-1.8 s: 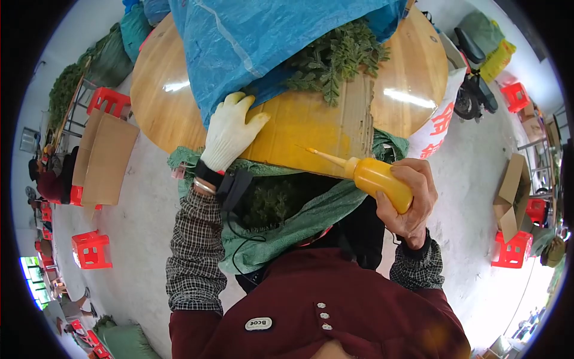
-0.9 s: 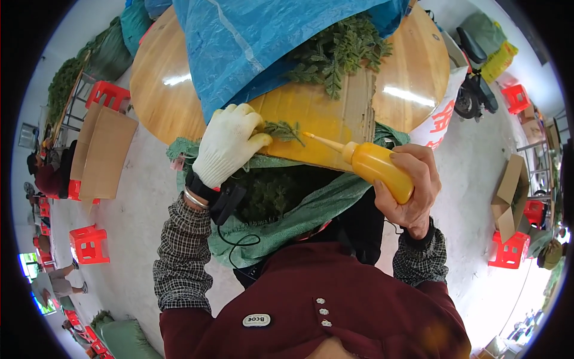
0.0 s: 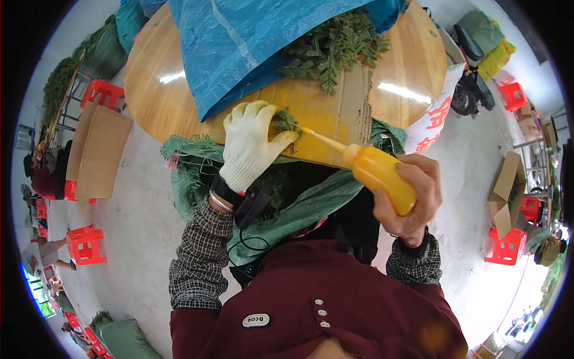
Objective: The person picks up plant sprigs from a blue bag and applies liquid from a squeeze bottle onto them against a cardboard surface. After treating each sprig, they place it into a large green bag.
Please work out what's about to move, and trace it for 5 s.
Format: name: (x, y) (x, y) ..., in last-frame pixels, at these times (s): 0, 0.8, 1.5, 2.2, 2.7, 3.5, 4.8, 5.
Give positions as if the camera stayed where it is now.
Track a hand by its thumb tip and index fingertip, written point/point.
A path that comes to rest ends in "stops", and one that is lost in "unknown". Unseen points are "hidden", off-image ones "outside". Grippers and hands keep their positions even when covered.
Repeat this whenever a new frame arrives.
yellow squeeze bottle: (380, 176) (350, 163) (364, 190) (385, 207) (379, 102) (368, 128) (387, 142) (369, 143)
green plant sprig: (282, 125) (289, 123) (291, 125) (286, 124) (279, 170) hidden hidden hidden
green plant sprig: hidden hidden hidden hidden (307, 67) (297, 79) (302, 102) (303, 101)
right hand: (380, 185)/(399, 163) (349, 174)/(360, 153) (362, 198)/(375, 183) (382, 216)/(403, 197) (378, 111)/(394, 93) (368, 138)/(383, 116) (380, 150)/(397, 128) (367, 153)/(383, 132)

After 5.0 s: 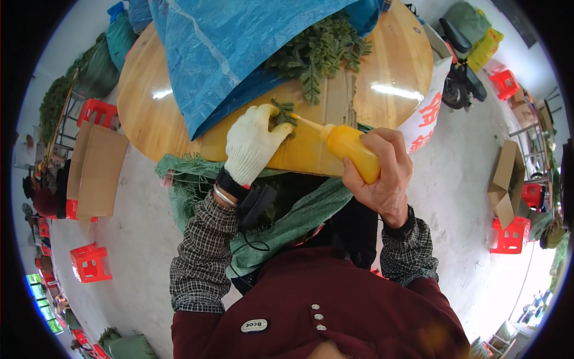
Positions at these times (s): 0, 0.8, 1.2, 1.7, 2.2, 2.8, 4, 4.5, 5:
yellow squeeze bottle: (352, 150) (342, 142) (353, 156) (358, 166) (364, 172) (372, 171) (381, 143) (392, 152) (398, 135)
green plant sprig: (284, 114) (285, 119) (286, 116) (293, 117) (288, 122) (275, 126) hidden hidden hidden
green plant sprig: (311, 88) (311, 88) (311, 88) (311, 88) (311, 88) (311, 88) (293, 108) (261, 141) (271, 135)
left hand: (287, 128)/(272, 113) (285, 125)/(271, 103) (287, 126)/(271, 103) (289, 129)/(282, 100) (294, 134)/(283, 111) (276, 132)/(268, 115) (276, 122)/(271, 116) (247, 137)/(247, 137) (250, 138)/(252, 131)
right hand: (351, 160)/(365, 138) (343, 153)/(353, 131) (351, 166)/(364, 145) (355, 177)/(369, 157) (365, 185)/(378, 167) (376, 181)/(390, 162) (379, 151)/(400, 131) (396, 163)/(413, 146) (407, 142)/(413, 129)

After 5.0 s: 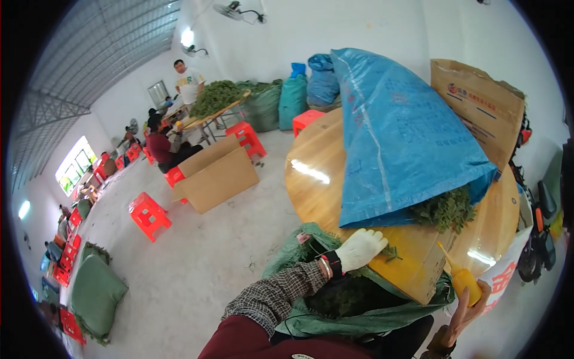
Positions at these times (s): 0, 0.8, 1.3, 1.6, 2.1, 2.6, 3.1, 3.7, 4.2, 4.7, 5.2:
yellow squeeze bottle: (465, 285) (439, 284) (442, 292) (445, 288) (498, 288) (479, 280) (440, 298) (428, 304) (423, 287) (430, 297) (430, 310)
left hand: (373, 249)/(377, 245) (376, 249)/(380, 245) (379, 257)/(383, 254) (374, 249)/(378, 245) (378, 254)/(378, 243) (379, 259)/(384, 248) (377, 257)/(383, 246) (382, 261)/(382, 246) stops
right hand: (468, 290)/(476, 283) (444, 287)/(452, 279) (448, 296)/(456, 286) (449, 293)/(460, 284) (502, 292)/(508, 287) (484, 283)/(492, 275) (438, 305)/(454, 290) (423, 312)/(442, 297) (420, 295)/(434, 280) (426, 305)/(441, 290) (425, 318)/(441, 304)

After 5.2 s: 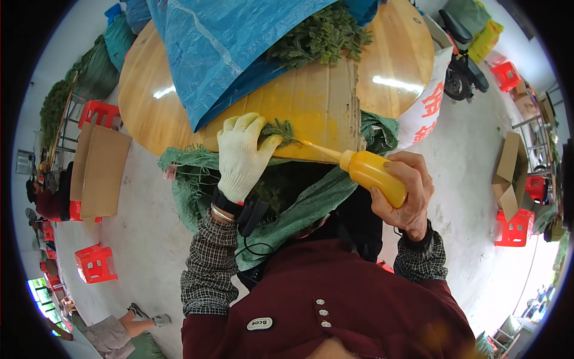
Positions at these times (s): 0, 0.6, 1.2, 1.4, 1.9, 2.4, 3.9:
yellow squeeze bottle: (375, 176) (405, 169) (405, 144) (410, 145) (377, 167) (368, 166) (368, 176)
green plant sprig: (281, 131) (264, 163) hidden hidden hidden hidden hidden
green plant sprig: hidden hidden (299, 53) (299, 58) (275, 122) stops
left hand: (275, 139)/(264, 123) (250, 165)/(242, 149) (289, 82)/(292, 61) (289, 91)/(290, 68) (279, 160)/(277, 141) (281, 136)/(265, 111) (284, 136)/(264, 111)
right hand: (375, 187)/(389, 165) (406, 179)/(424, 159) (406, 154)/(423, 134) (408, 154)/(427, 135) (375, 178)/(395, 155) (366, 177)/(382, 155) (368, 187)/(382, 167)

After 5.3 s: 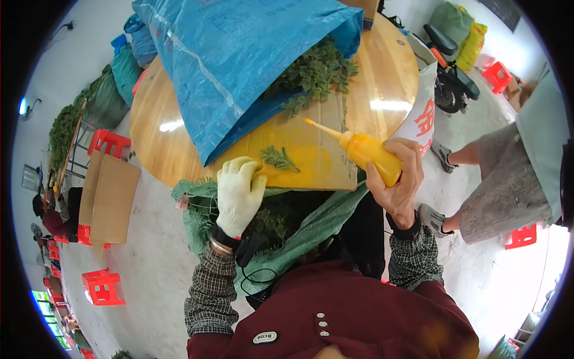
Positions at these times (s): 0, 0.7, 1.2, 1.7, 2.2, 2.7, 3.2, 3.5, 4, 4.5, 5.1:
yellow squeeze bottle: (371, 157) (375, 157) (397, 158) (458, 125) (447, 140) (450, 156) (415, 192) (416, 203) (400, 189) (380, 191) (370, 181)
green plant sprig: (280, 160) (268, 213) hidden hidden hidden hidden hidden hidden hidden hidden hidden
green plant sprig: (297, 104) (297, 104) (297, 104) (297, 104) (297, 104) (293, 105) (300, 140) (301, 147) (304, 159) (292, 162) (293, 162)
left hand: (266, 177)/(260, 163) (259, 222)/(258, 204) (286, 138)/(285, 112) (284, 119)/(284, 102) (275, 113)/(275, 101) (272, 114)/(272, 102) (274, 147)/(277, 135) (279, 150)/(286, 140) (282, 153)/(292, 146) (276, 155)/(281, 142) unknown
right hand: (374, 168)/(391, 148) (375, 162)/(390, 144) (398, 163)/(417, 150) (459, 126)/(467, 127) (450, 141)/(457, 140) (451, 158)/(457, 157) (416, 196)/(428, 184) (410, 210)/(422, 195) (398, 199)/(413, 176) (379, 202)/(392, 178) (369, 191)/(381, 167)

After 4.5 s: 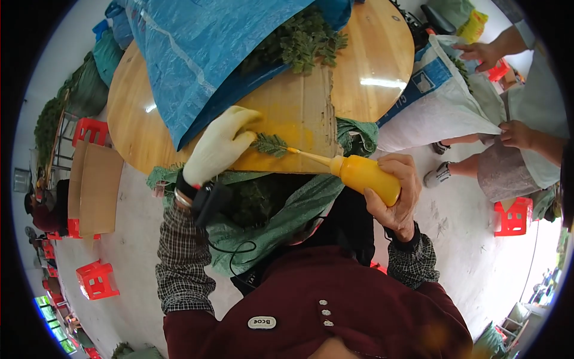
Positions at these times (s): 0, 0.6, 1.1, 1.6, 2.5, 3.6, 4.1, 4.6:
yellow squeeze bottle: (369, 178) (357, 167) (356, 162) (375, 168) (386, 178) (396, 152) (401, 153) (394, 142)
right hand: (367, 190)/(383, 164) (356, 178)/(370, 151) (355, 172)/(365, 147) (373, 177)/(384, 154) (387, 188)/(400, 164) (395, 160)/(410, 141) (401, 165)/(416, 144) (395, 154)/(407, 134)

